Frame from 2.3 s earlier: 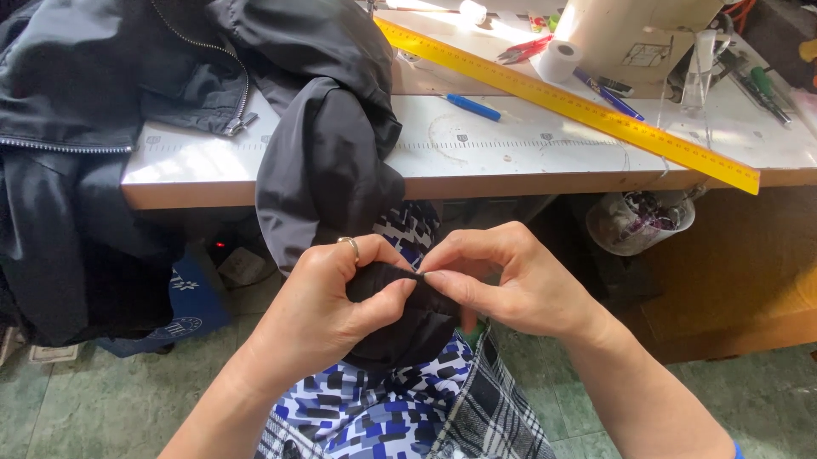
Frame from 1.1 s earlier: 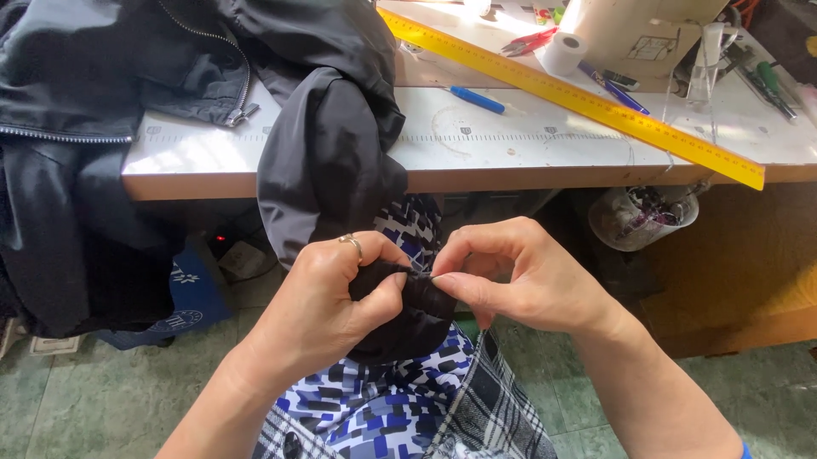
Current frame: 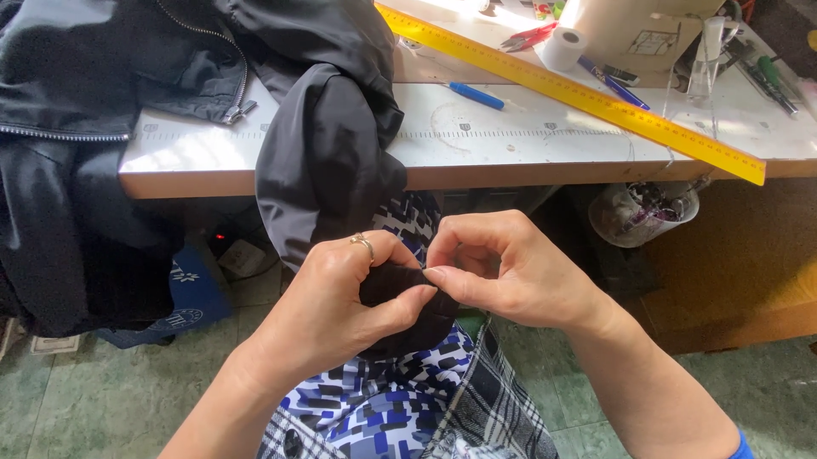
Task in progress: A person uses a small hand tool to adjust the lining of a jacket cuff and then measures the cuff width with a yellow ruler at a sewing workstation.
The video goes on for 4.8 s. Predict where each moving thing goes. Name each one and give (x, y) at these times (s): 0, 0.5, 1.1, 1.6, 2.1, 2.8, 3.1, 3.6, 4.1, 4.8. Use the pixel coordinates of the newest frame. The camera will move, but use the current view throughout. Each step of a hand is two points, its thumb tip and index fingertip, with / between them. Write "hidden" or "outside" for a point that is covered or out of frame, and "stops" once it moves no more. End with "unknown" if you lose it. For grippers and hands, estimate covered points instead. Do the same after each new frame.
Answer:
left hand: (426, 294)/(412, 284) (411, 298)/(418, 295) (415, 302)/(416, 297) (412, 301)/(417, 293) (414, 305)/(417, 295) (417, 307)/(416, 305) (415, 298)/(411, 298) (399, 277)/(400, 277) (398, 278)/(398, 275) (409, 279)/(402, 280)
right hand: (427, 275)/(440, 285) (446, 296)/(434, 293) (437, 303)/(435, 301) (433, 299)/(442, 301) (433, 302)/(436, 305) (437, 296)/(444, 303) (430, 285)/(436, 287) (428, 280)/(428, 262) (428, 275)/(420, 274) (420, 279)/(431, 282)

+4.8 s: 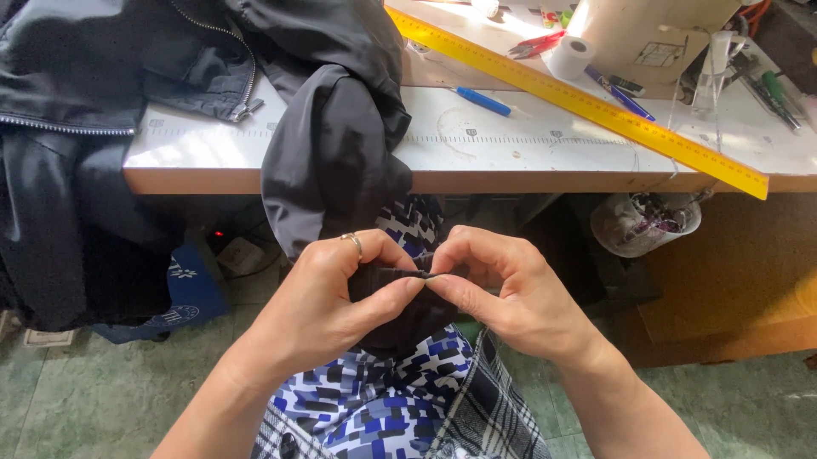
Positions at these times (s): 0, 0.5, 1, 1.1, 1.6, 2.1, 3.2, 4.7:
left hand: (417, 283)/(410, 284) (395, 302)/(421, 270) (405, 277)/(406, 275) (405, 272)/(392, 281) (377, 249)/(362, 267) (396, 273)/(363, 299) (392, 259)/(372, 286) (404, 296)/(362, 249)
right hand: (429, 283)/(439, 286) (441, 284)/(451, 291) (434, 287)/(444, 294) (431, 289)/(444, 297) (434, 289)/(448, 296) (426, 292)/(442, 297) (426, 287)/(443, 295) (445, 273)/(456, 279)

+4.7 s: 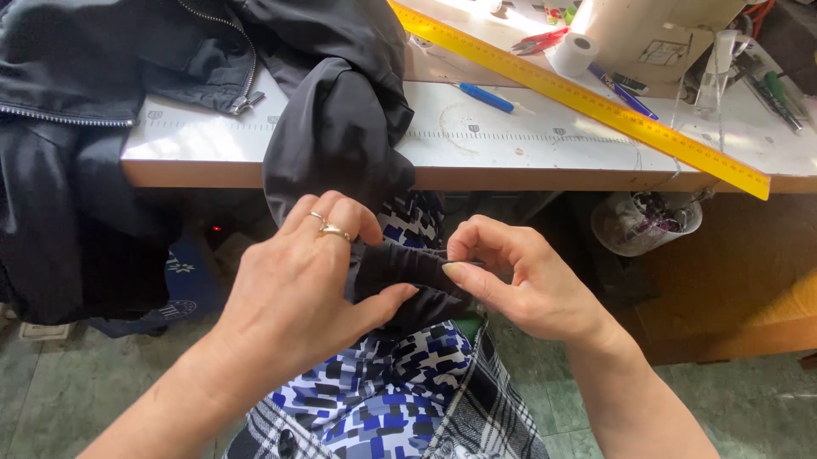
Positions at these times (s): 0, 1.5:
left hand: (406, 292)/(365, 245) (394, 281)/(400, 283)
right hand: (448, 269)/(458, 275) (432, 287)/(445, 293)

